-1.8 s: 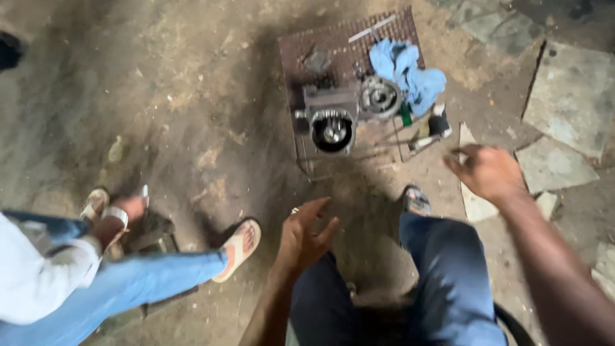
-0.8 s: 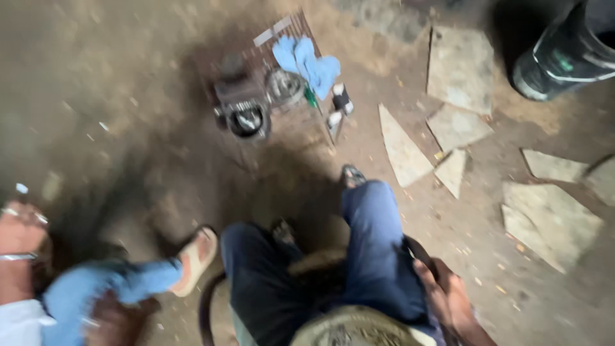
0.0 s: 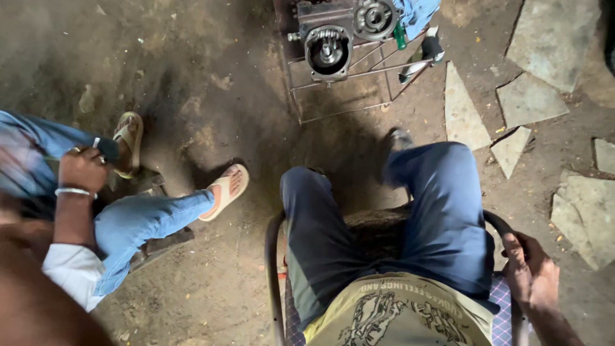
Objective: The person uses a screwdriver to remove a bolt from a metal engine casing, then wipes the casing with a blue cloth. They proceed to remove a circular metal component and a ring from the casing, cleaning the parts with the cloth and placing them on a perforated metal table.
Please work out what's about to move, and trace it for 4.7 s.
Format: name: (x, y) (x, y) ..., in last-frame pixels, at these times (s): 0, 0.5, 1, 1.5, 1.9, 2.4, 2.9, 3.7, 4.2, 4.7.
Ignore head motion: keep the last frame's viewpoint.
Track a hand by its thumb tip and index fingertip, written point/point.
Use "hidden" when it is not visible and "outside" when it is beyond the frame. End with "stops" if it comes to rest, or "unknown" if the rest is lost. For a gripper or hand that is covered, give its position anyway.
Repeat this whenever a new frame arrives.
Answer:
grey metal engine casing: (326, 40) (326, 40) (326, 40) (326, 40) (326, 40) (326, 40) (326, 40) (352, 33) (344, 24) (344, 24)
steel gear shaft: (328, 49) (328, 49) (328, 49) (328, 49) (328, 49) (328, 49) (334, 55) (344, 65) (346, 46) outside
chair with curved dark armrests: (380, 245) (380, 245) (380, 210) (364, 218) (359, 230) (354, 203) stops
left hand: (131, 145)/(124, 142) (129, 124)/(129, 127) (202, 152)/(194, 155) (262, 228)/(255, 239) (267, 220)/(248, 214) (332, 92)/(323, 73) (337, 9)/outside (369, 20)/(353, 16) (344, 3)/(344, 9) (386, 19)/outside
right hand: (509, 238)/(513, 239) (498, 234)/(501, 245) (469, 210)/(468, 217) (474, 219)/(471, 223) (478, 238)/(483, 245) (441, 174)/(459, 162) (334, 87)/(335, 68) (331, 63)/(333, 72) (356, 35)/(352, 42) outside

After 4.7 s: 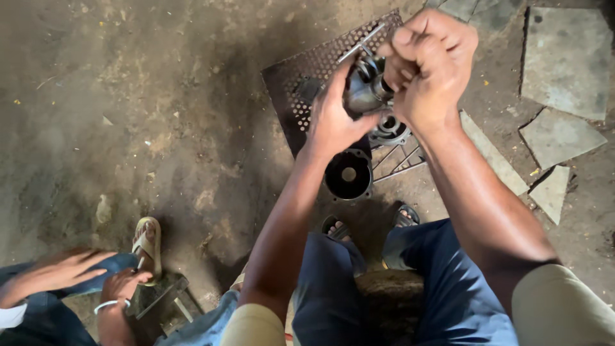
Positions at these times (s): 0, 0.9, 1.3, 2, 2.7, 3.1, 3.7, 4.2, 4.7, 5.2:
grey metal engine casing: (348, 168) (348, 168) (348, 168) (348, 168) (339, 168) (339, 161) (341, 155) (338, 156) (336, 128) (323, 130)
steel gear shaft: (367, 88) (336, 80) (331, 81) (337, 78) stops
left hand: (385, 118)/(353, 58) (345, 93)/(327, 65) (342, 96)/(329, 67) (337, 88)/(320, 56) (333, 168)/(316, 149) (326, 166)/(306, 147) (326, 161)/(319, 112) (323, 163)/(312, 130) (327, 142)/(303, 119) (319, 148)/(298, 127)
right hand: (409, 37)/(404, 56) (441, 140)/(440, 134) (440, 140)/(438, 136) (434, 139)/(432, 138) (409, 225)/(413, 216) (387, 174)/(390, 158) (342, 181)/(358, 152) (338, 181)/(352, 149) (368, 142)/(364, 130) (355, 148)/(362, 126)

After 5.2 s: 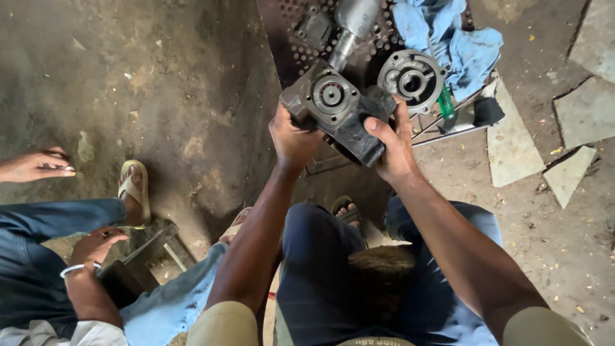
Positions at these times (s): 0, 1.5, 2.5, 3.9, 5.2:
grey metal engine casing: (338, 112) (342, 150) (356, 132) (327, 123) (330, 131)
round metal cover: (411, 82) (411, 82) (411, 82) (400, 75) (395, 88)
left hand: (327, 116)/(304, 90) (334, 133)/(333, 95) (336, 124)/(312, 79) (303, 144)/(290, 111) (307, 142)/(276, 101)
right hand: (371, 121)/(379, 92) (386, 135)/(389, 128) (372, 126)/(367, 102) (361, 115)/(359, 99) (416, 80)/(419, 68)

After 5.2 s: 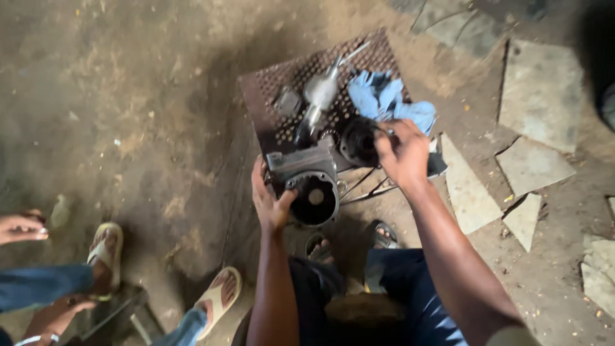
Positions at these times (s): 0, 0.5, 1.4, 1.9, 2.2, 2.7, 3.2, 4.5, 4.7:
grey metal engine casing: (307, 183) (327, 194) (331, 176) (324, 177) (322, 158) (352, 186) stops
blue cloth: (389, 103) (389, 103) (389, 103) (389, 103) (389, 103) (389, 103) (391, 117) (433, 96) (414, 92)
shiny metal ring: hidden hidden hidden hidden hidden hidden (453, 131) (433, 114) (430, 111)
left hand: (291, 191)/(261, 156) (314, 183)/(286, 137) (309, 194)/(295, 144) (306, 192)/(288, 144) (302, 191)/(280, 147) (339, 133)/(324, 103) (385, 117)/(381, 100) (425, 91)/(419, 90) (398, 98)/(401, 76)
right hand: (381, 134)/(383, 125) (394, 228)/(399, 227) (347, 193)/(350, 192) (341, 185)/(346, 185) (337, 205)/(342, 204) (394, 204)/(389, 200) (476, 126)/(457, 117) (437, 117)/(421, 109) (445, 118)/(431, 103)

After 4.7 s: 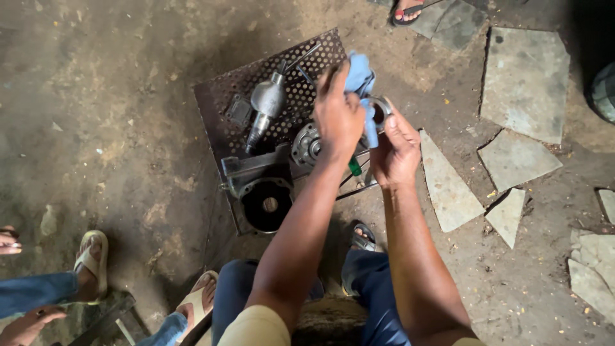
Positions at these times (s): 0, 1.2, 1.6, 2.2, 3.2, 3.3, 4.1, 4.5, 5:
blue cloth: (360, 91) (348, 159) (353, 139) (381, 136) (355, 161) (360, 143) (356, 131) (343, 130) (355, 141)
shiny metal ring: (378, 111) (355, 117) (351, 99) (323, 89) (344, 111) (329, 99) (353, 72) (324, 61) (353, 90)
left hand: (348, 98)/(347, 76) (336, 109)/(355, 118) (336, 103)/(350, 105) (310, 97)/(327, 93) (338, 118)/(345, 109) (316, 107)/(332, 97) (334, 86)/(345, 75) (305, 76)/(324, 57) (330, 101)/(359, 81)
right hand: (393, 117)/(381, 102) (351, 136)/(382, 88) (351, 132)/(380, 86) (403, 115)/(391, 107) (363, 128)/(360, 129) (372, 120)/(370, 115) (354, 124)/(360, 120) (365, 126)/(363, 100) (350, 125)/(356, 118)

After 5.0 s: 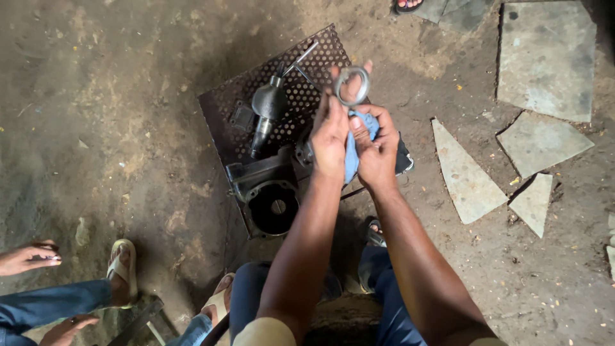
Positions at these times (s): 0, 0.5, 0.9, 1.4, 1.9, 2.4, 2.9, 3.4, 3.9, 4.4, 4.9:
blue cloth: (358, 136) (351, 126) (382, 115) (361, 123) (349, 147) (358, 136) (357, 131) (362, 129) (401, 126) (406, 130) (404, 131)
shiny metal ring: (352, 86) (340, 70) (331, 97) (349, 116) (333, 114) (323, 111) (328, 118) (333, 125) (313, 82) (328, 83) (339, 84)
left hand: (329, 99)/(357, 75) (324, 84)/(339, 58) (326, 99)/(338, 98) (343, 126)/(342, 113) (320, 104)/(325, 104) (304, 98)/(328, 86) (333, 116)/(354, 114) (321, 117)/(335, 103) (300, 62)/(321, 55) (345, 90)/(343, 70) (319, 106)/(316, 97)
right hand: (352, 121)/(358, 113) (339, 126)/(350, 98) (382, 106)/(391, 83) (348, 122)/(354, 109) (348, 120)/(353, 107) (355, 120)/(367, 104) (344, 124)/(353, 107) (359, 121)/(369, 104) (422, 100)/(426, 92) (424, 105)/(429, 93) (423, 107)/(428, 94)

